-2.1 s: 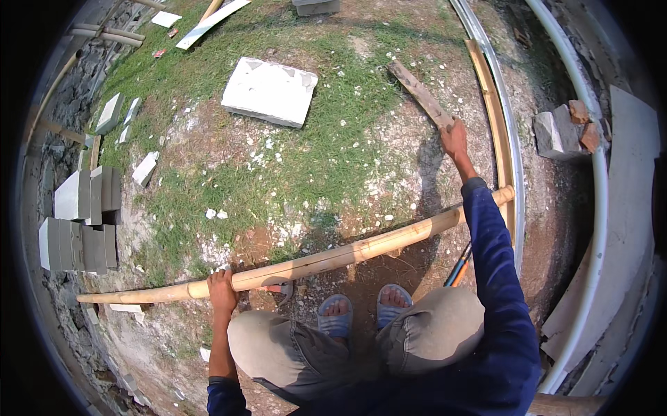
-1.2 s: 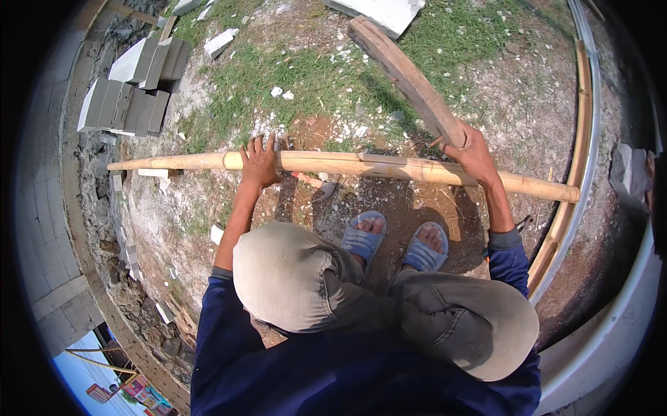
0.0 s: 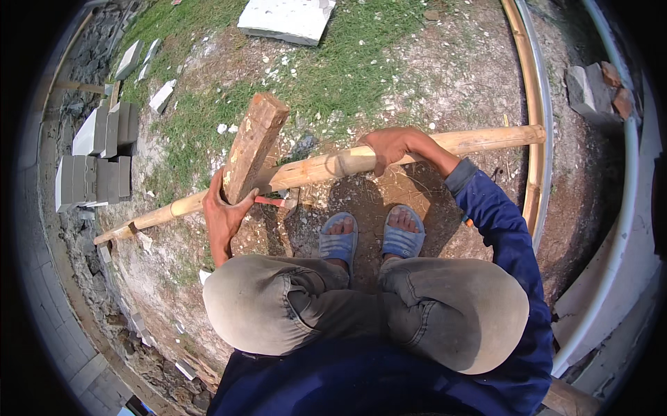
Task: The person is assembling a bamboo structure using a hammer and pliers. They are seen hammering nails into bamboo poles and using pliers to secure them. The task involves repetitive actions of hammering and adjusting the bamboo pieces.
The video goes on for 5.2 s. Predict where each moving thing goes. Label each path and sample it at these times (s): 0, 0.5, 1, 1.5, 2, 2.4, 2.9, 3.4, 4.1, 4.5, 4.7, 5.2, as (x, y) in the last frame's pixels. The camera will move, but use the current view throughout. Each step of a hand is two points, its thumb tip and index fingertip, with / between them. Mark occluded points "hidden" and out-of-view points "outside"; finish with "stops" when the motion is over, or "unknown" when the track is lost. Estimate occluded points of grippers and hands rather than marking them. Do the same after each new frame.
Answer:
long bamboo pole: (313, 171) (314, 178) (296, 179) (287, 184) (277, 182) (284, 183) (280, 186) (284, 183) (274, 187) (280, 182) stops
short wooden block: (251, 149) (255, 169) (303, 175) (285, 171) (290, 166) (297, 170) (294, 174) (291, 169) (286, 176) stops
claw hammer with orange handle: (273, 202) (273, 202) (273, 202) (273, 202) (273, 202) (273, 209) (274, 217) (308, 245) (375, 180) (361, 185) (358, 186) (356, 175)
left hand: (253, 192)/(227, 167) (252, 211)/(228, 182) (286, 199)/(284, 164) (281, 193)/(273, 157) (285, 185)/(280, 153) (280, 178)/(281, 152) (275, 181)/(280, 158) (280, 182)/(278, 154) (277, 185)/(274, 167) stops
right hand: (380, 178)/(364, 160) (379, 177)/(373, 155) (387, 174)/(381, 150) (385, 176)/(381, 152) (323, 232)/(321, 218) (290, 211)/(283, 206) (283, 236)/(280, 228) (330, 245)/(330, 232) (396, 191)/(390, 179) (388, 190)/(398, 188) (384, 193)/(394, 188) (383, 182)/(389, 182)

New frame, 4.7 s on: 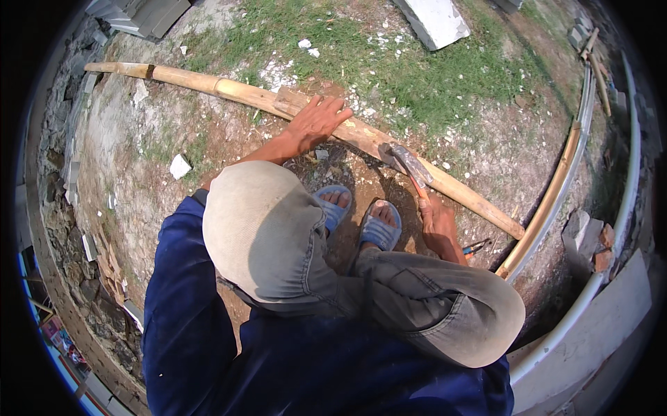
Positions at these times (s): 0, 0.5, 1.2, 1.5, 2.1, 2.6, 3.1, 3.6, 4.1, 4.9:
long bamboo pole: (330, 126) (332, 125) (332, 130) (331, 124) (329, 126) (309, 108) (306, 108) (309, 112) (310, 114) (318, 114)
short wooden block: (349, 127) (351, 127) (351, 128) (351, 124) (351, 124) (343, 117) (338, 113) (351, 119) (350, 121) (352, 132)
claw hammer with orange handle: (417, 181) (429, 173) (483, 224) (510, 181) (518, 229) (419, 171) (416, 168) (467, 197) (467, 185) (369, 161)
left hand: (332, 121)/(344, 113) (330, 123)/(344, 114) (343, 140)/(344, 111) (342, 143)/(343, 107) (347, 141)/(343, 105) (327, 65)/(318, 49) (301, 92)/(297, 78) (314, 78)/(308, 78) (313, 75)/(305, 76) (309, 85)/(299, 87)
right hand: (421, 200)/(424, 202) (433, 192)/(429, 195) (444, 210)/(432, 199) (494, 200)/(472, 189) (497, 230)/(468, 204) (417, 188)/(417, 192) (420, 186)/(420, 201) (439, 200)/(422, 175) (432, 184)/(417, 164) (374, 176)/(385, 174)

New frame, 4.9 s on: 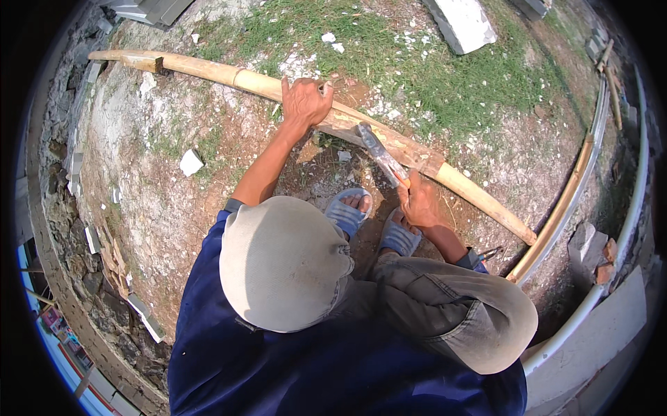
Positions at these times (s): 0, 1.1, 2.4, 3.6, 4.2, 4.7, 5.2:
long bamboo pole: (339, 114) (367, 124) (355, 109) (345, 117) (333, 134) outside (364, 66)
short wooden block: (373, 135) (378, 131) (382, 108) (377, 132) (353, 163) outside (380, 77)
claw hammer with orange handle: (394, 168) (461, 240) (440, 231) stops
left hand: (331, 84)/(318, 85) (346, 133)/(353, 109) (361, 128)/(377, 92) (361, 131)/(371, 117) (338, 159)/(346, 148) (334, 1)/outside (351, 71)/(362, 62)
right hand: (397, 183)/(408, 181) (439, 249)/(436, 257) (464, 230)/(473, 236) (471, 230)/(480, 233) (456, 274)/(463, 278) (449, 279)/(457, 283) (448, 279)/(456, 284)

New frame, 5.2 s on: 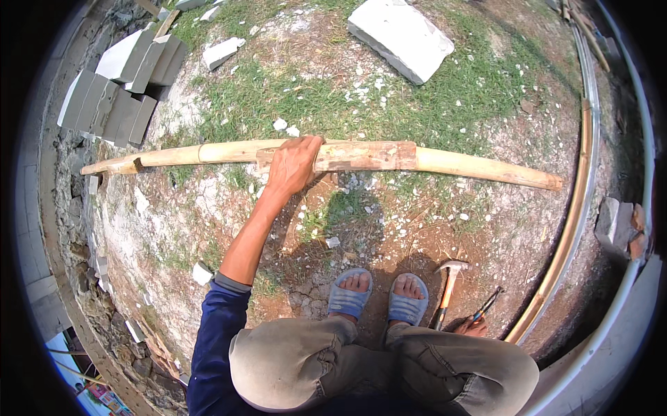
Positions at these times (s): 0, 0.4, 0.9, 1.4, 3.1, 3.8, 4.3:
left hand: (311, 155)/(317, 143) (336, 172)/(329, 135) (331, 174)/(322, 144) (335, 178)/(331, 147) (286, 207)/(312, 187) (297, 195)/(325, 210) (288, 205)/(319, 213)
right hand: (472, 317)/(481, 318) (470, 292)/(478, 295) (473, 289)/(480, 294) (462, 57)/(466, 45) (400, 281)/(390, 271) (369, 256)/(366, 259) (363, 269)/(360, 281)

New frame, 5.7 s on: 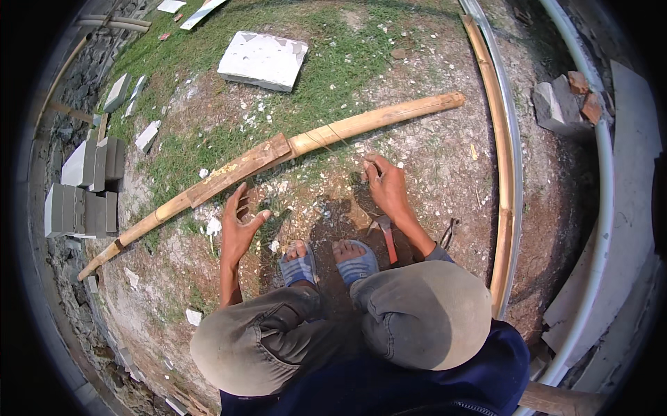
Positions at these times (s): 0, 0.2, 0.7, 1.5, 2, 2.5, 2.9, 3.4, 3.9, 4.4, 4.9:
long bamboo pole: (235, 174) (255, 160) (244, 177) (250, 186) (250, 190) (251, 192) (253, 192) (272, 185) (300, 189) (293, 180) (293, 178)
short wooden block: (240, 168) (253, 161) (242, 175) (249, 184) (247, 188) (250, 190) (252, 190) (284, 188) (317, 192) (307, 170) (308, 169)
thin tie wire: (339, 146) (465, 133) (485, 134) (492, 133) (478, 145) (485, 143) (493, 122) (366, 158) (341, 187) (328, 155) (346, 152)
left hand: (271, 210)/(249, 181) (257, 186)/(247, 146) (243, 190)/(241, 159) (240, 206)/(239, 169) (244, 207)/(242, 169) (246, 209)/(243, 171) (248, 208)/(247, 172) (295, 200)/(293, 168) (335, 194)/(337, 172) (335, 188)/(333, 132) (339, 172)/(340, 150)
right hand: (377, 163)/(374, 159) (464, 138)/(462, 139) (493, 139)/(485, 137) (496, 135)/(498, 138) (475, 145)/(474, 147) (483, 154)/(486, 154) (503, 133)/(501, 126) (389, 162)/(379, 146) (371, 195)/(351, 179) (350, 167)/(337, 151) (359, 147)/(362, 136)

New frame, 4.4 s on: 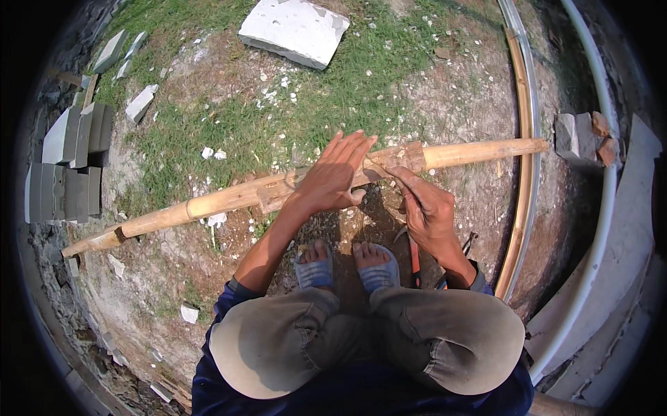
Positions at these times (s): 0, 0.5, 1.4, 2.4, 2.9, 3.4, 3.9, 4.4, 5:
long bamboo pole: (318, 180) (316, 177) (305, 182) (319, 179) (323, 178) (318, 178) (314, 179) (318, 183) (313, 177)
pliers with blue and orange handles: (466, 248) (466, 248) (466, 248) (494, 220) (429, 185) (414, 188) (421, 209) (411, 210) (418, 206)
thin tie wire: (380, 166) (400, 166) (394, 183) (381, 186) (388, 187) stops
left hand: (367, 194)/(375, 134) (373, 178)/(376, 152) (378, 181)/(381, 175) (372, 194)/(373, 164) (373, 186)/(375, 172) (376, 185)/(376, 172) (379, 193)/(380, 155) (379, 195)/(378, 159) (384, 192)/(382, 162)
right hand: (403, 183)/(394, 165) (418, 164)/(418, 149) (421, 183)/(411, 203) (483, 217)/(483, 225) (443, 202)/(447, 191) (454, 197)/(445, 179) (423, 229)/(435, 216) (433, 225)/(437, 224) (449, 219)/(457, 215)

